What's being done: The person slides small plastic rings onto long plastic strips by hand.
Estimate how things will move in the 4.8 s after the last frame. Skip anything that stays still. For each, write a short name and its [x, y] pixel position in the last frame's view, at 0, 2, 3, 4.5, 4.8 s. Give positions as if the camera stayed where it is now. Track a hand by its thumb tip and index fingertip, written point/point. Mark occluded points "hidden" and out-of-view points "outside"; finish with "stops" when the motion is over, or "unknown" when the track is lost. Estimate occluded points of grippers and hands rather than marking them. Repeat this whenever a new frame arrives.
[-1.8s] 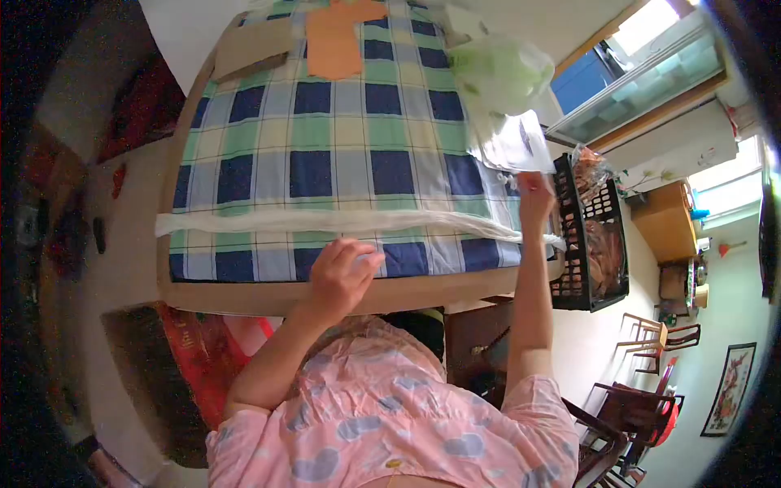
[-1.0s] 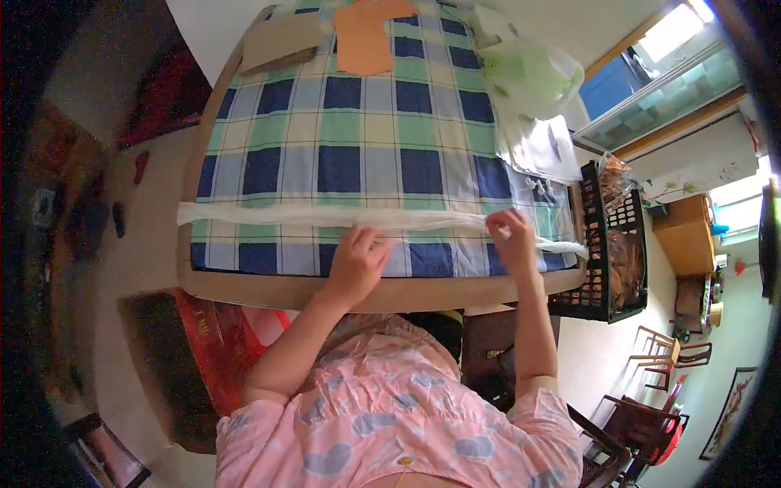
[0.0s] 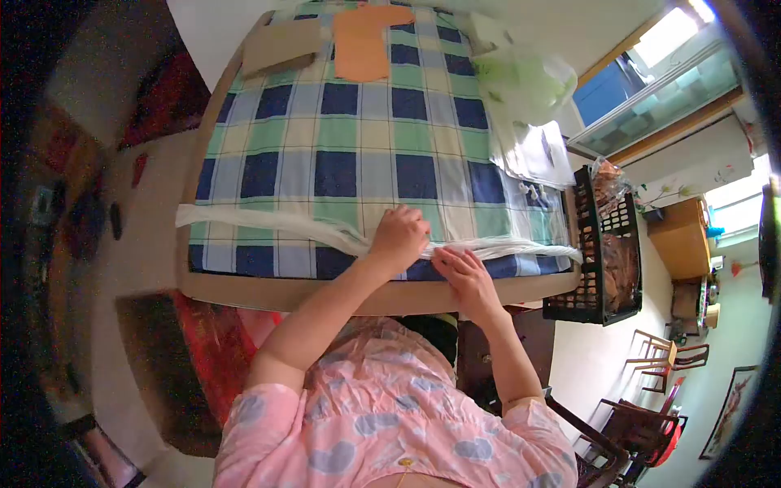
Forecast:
long bundle of white plastic strands: [393, 249] [355, 242] [384, 248] stops
left hand: [427, 238]/[422, 234] [405, 219]/[406, 208] [362, 269]/[357, 263] [386, 322]/[393, 294] [373, 321]/[390, 301]
right hand: [452, 281]/[435, 259] [423, 224]/[432, 196] [428, 258]/[427, 252] [413, 283]/[408, 279] [414, 291]/[410, 281]

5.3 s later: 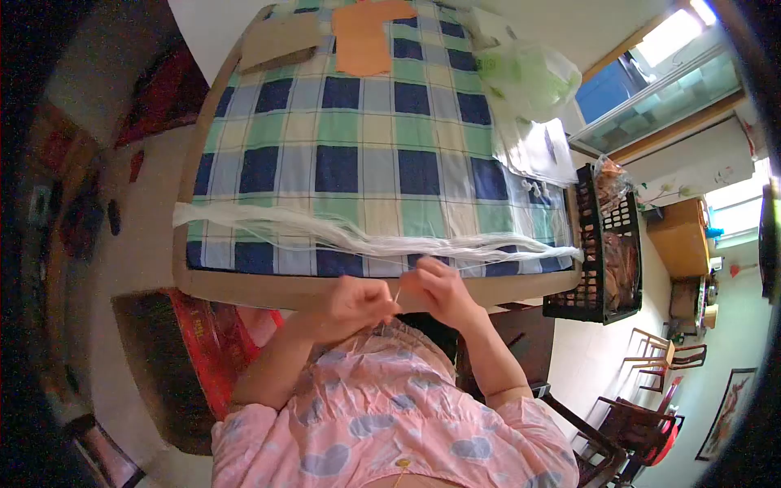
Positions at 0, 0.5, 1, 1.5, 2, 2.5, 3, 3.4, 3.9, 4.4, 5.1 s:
thin white plastic strand coil: [395, 300] [378, 278] [400, 292] [398, 284] [397, 261] [394, 265] [403, 276] [396, 277] [401, 296] [397, 271] [410, 292]
left hand: [393, 307]/[397, 300] [380, 303]/[376, 299] [396, 322]/[404, 280] [391, 311]/[401, 288] [386, 290]/[397, 270] [398, 283]/[402, 273] [390, 276]/[393, 281] [387, 276]/[388, 281] [395, 289]/[397, 293] [385, 274]/[384, 274] [395, 291]/[396, 289]
right hand: [408, 294]/[404, 282] [403, 292]/[399, 287] [412, 282]/[408, 273] [412, 290]/[410, 280] [416, 276]/[410, 273] [413, 281]/[406, 276] [409, 284]/[407, 271] [406, 292]/[404, 285] [418, 299]/[417, 292] [404, 288]/[404, 280] [408, 280]/[404, 274]

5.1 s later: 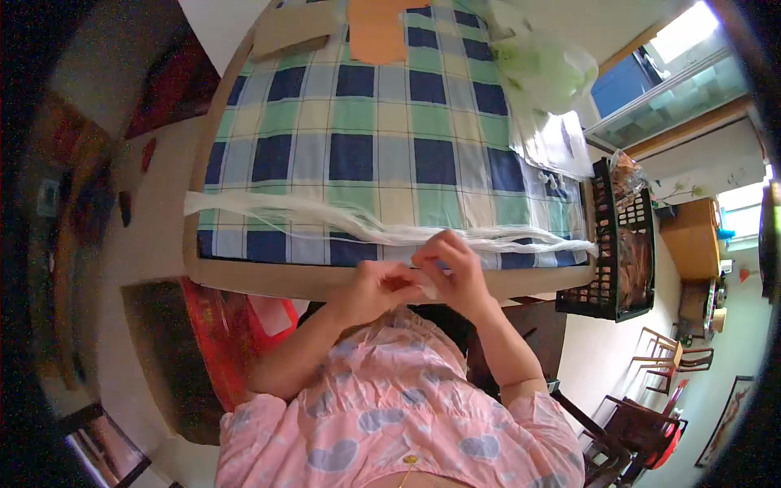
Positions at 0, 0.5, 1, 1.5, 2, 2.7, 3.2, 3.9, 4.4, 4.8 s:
thin white plastic strand coil: [426, 283] [414, 248] [435, 279] [540, 176] hidden hidden hidden hidden hidden hidden
thin white plastic strand coil: hidden hidden hidden hidden hidden hidden hidden [396, 216] [413, 233] [416, 242]
left hand: [411, 281]/[412, 280] [406, 254]/[407, 255] [421, 291]/[432, 279] [478, 377]/[502, 367] [465, 377]/[491, 365] [389, 264]/[394, 247] [374, 236]/[374, 228] [376, 207]/[374, 204] [399, 236]/[402, 226] [447, 270]/[449, 257]
right hand: [424, 271]/[420, 265] [419, 268]/[421, 260] [438, 270]/[437, 270] [537, 173]/[536, 176] [539, 173]/[542, 171] [448, 259]/[433, 250] [444, 263]/[434, 253] [431, 246]/[430, 237] [427, 242]/[429, 242] [398, 268]/[398, 229]

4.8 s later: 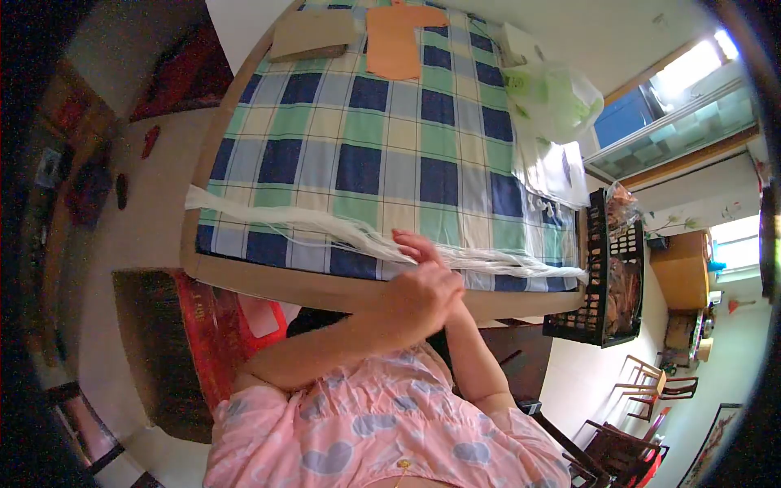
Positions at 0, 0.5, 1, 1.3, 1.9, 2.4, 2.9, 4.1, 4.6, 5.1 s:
thin white plastic strand coil: [417, 259] [421, 272] [425, 285] [418, 295] [438, 331] [430, 278] [429, 330] [417, 289] [415, 292] [410, 288]
left hand: [447, 288]/[450, 276] [408, 322]/[420, 289] [410, 320]/[421, 292] [408, 337]/[421, 308] [402, 365]/[423, 339] [416, 329]/[431, 291] [404, 346]/[421, 319] [414, 300]/[414, 287] [408, 287]/[410, 272] [404, 287]/[403, 276]
right hand: [399, 282]/[401, 245] [444, 273]/[443, 271] [441, 288]/[439, 286] [431, 304]/[430, 291] [445, 293]/[444, 284] [437, 296]/[437, 290] [439, 297]/[439, 290] [425, 305]/[422, 286] [423, 306]/[424, 292] [418, 308]/[415, 293]

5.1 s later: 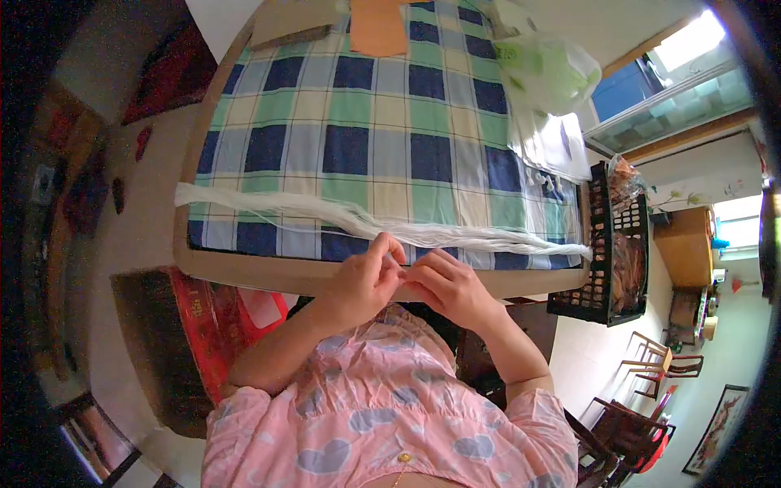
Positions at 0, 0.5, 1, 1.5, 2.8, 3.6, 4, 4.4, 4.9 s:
thin white plastic strand coil: [403, 271] [407, 264] [395, 283] [396, 255] [409, 257] [413, 244] [411, 247] [429, 278] [429, 280]
left hand: [396, 271]/[395, 258] [404, 261]/[394, 254] [389, 256]/[401, 268] [388, 267]/[389, 261] [402, 268]/[399, 265] [400, 247]/[402, 247] [402, 252]/[400, 250] [414, 276]/[415, 277] [413, 278]/[417, 277]
right hand: [412, 292]/[408, 277] [413, 280]/[414, 267] [412, 290]/[413, 278] [417, 270]/[418, 267] [421, 276]/[420, 270] [424, 264]/[426, 253] [435, 256]/[429, 246] [414, 260]/[417, 249] [422, 266]/[413, 258]

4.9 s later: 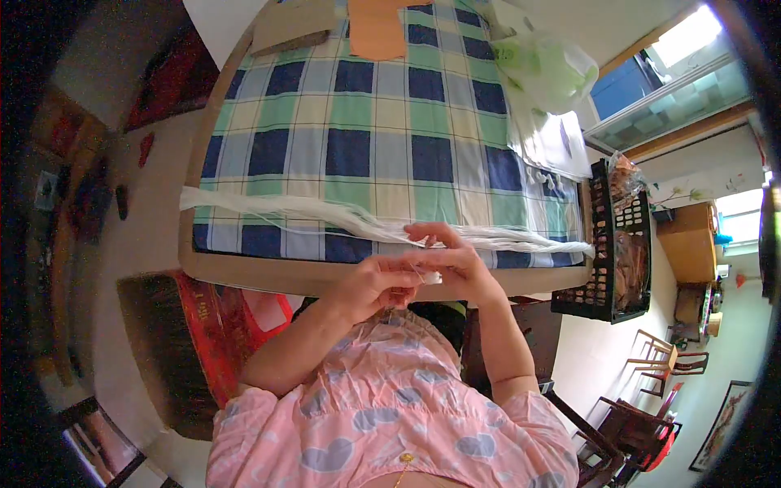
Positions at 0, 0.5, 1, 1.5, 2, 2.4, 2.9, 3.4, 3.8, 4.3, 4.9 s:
thin white plastic strand coil: [432, 278] [418, 249] [407, 245] [404, 255] [418, 235] [496, 202] [551, 178] [561, 174] hidden hidden hidden
left hand: [416, 276]/[420, 276] [407, 257]/[406, 255] [398, 249]/[395, 251] [398, 253]/[401, 252] [410, 250]/[408, 241] [415, 258]/[422, 249] [383, 246]/[391, 238] [364, 235]/[371, 227] [355, 235]/[360, 227] [391, 237]/[393, 232] [457, 240]/[465, 224]
right hand: [424, 264]/[415, 256] [414, 274]/[415, 267] [420, 274]/[431, 265] [414, 268]/[416, 261] [419, 249]/[422, 244] [513, 202]/[510, 182] [549, 183]/[551, 174] [561, 171]/[560, 164] [559, 194]/[548, 184] [476, 223]/[475, 218] [412, 223]/[424, 191]

